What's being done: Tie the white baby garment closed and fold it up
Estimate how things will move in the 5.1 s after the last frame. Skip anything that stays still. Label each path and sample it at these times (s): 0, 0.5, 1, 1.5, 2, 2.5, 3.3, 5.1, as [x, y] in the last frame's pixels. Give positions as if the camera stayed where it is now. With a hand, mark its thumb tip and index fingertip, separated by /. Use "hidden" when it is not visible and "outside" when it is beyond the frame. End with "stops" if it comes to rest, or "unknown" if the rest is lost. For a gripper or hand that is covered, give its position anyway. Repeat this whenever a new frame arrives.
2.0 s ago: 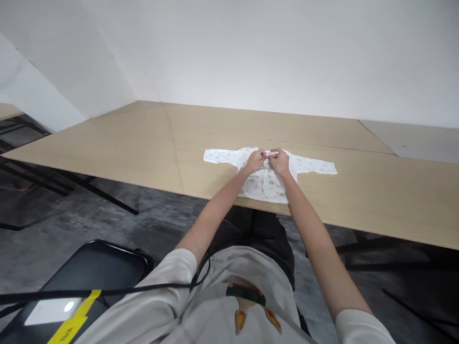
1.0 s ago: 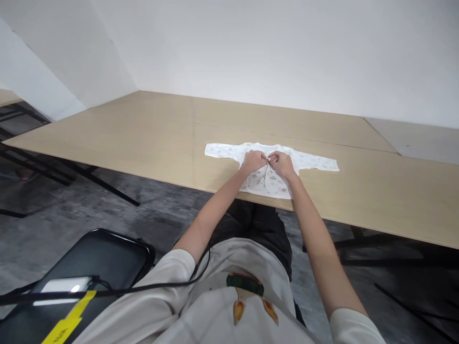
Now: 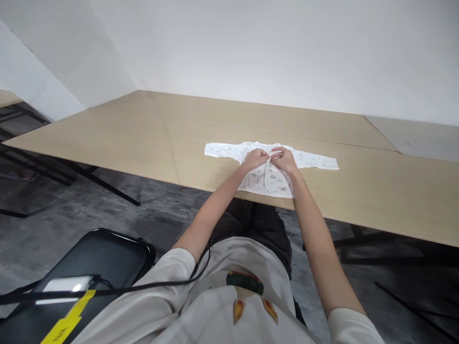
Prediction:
right hand: [272, 161]/[271, 152] [273, 161]/[275, 155] [272, 160]/[274, 153] [271, 162]/[272, 154] [270, 163]/[273, 155] [268, 175]/[267, 163] [268, 170]/[268, 158] unknown

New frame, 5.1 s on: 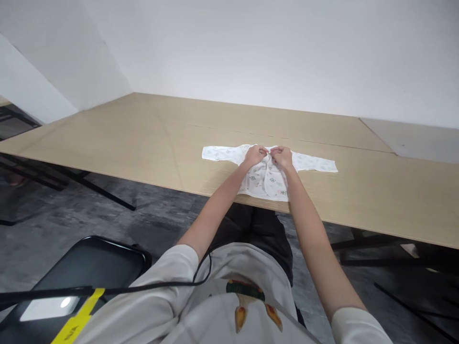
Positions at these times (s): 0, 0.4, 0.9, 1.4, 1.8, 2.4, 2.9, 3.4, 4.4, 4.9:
left hand: [265, 155]/[268, 153] [264, 153]/[268, 152] [265, 153]/[267, 153] [261, 153]/[266, 153] [260, 161]/[267, 162] [266, 162]/[270, 162] [268, 161]/[268, 158] [264, 161]/[268, 157] [267, 174]/[268, 175] [268, 172]/[269, 170]

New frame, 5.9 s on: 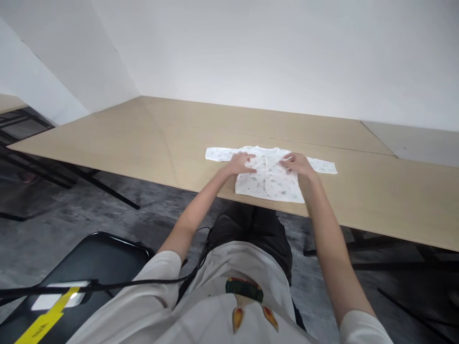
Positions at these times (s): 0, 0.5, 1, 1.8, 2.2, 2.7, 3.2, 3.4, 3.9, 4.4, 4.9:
white patterned baby garment: [268, 174] [269, 172] [274, 161] [268, 169] [266, 170] [262, 169] [264, 169] [266, 168] [268, 167] [267, 169] [268, 174]
left hand: [257, 171]/[255, 157] [226, 146]/[224, 145] [222, 149]/[221, 150] [208, 163]/[208, 158] [208, 164]/[205, 156] [209, 163]/[207, 155] [211, 157]/[208, 145] [236, 144]/[233, 130] [277, 183]/[283, 173] [237, 177]/[245, 174] [238, 174]/[246, 173]
right hand: [278, 164]/[282, 161] [322, 160]/[322, 160] [338, 167]/[339, 167] [339, 182]/[338, 183] [316, 163]/[313, 156] [268, 163]/[265, 157] [225, 230]/[221, 223] [224, 250]/[218, 246] [223, 256]/[217, 251] [299, 192]/[290, 185] [307, 184]/[306, 176]

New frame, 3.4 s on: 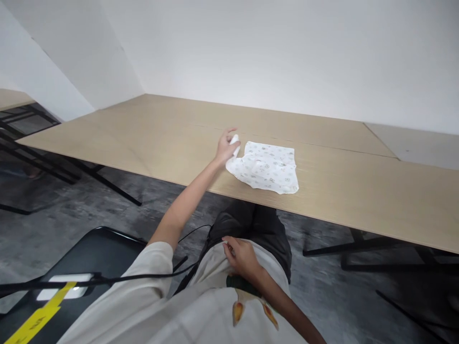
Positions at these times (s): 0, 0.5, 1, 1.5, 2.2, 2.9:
left hand: [239, 143]/[236, 129] [278, 182]/[284, 172] [239, 175]/[247, 173] [241, 172]/[248, 171] [245, 155]/[247, 151] [245, 157]/[247, 158]
right hand: [225, 246]/[219, 242] [224, 252]/[218, 247] [299, 191]/[291, 184] [308, 183]/[307, 175] [295, 166]/[295, 162] [294, 166]/[292, 163]

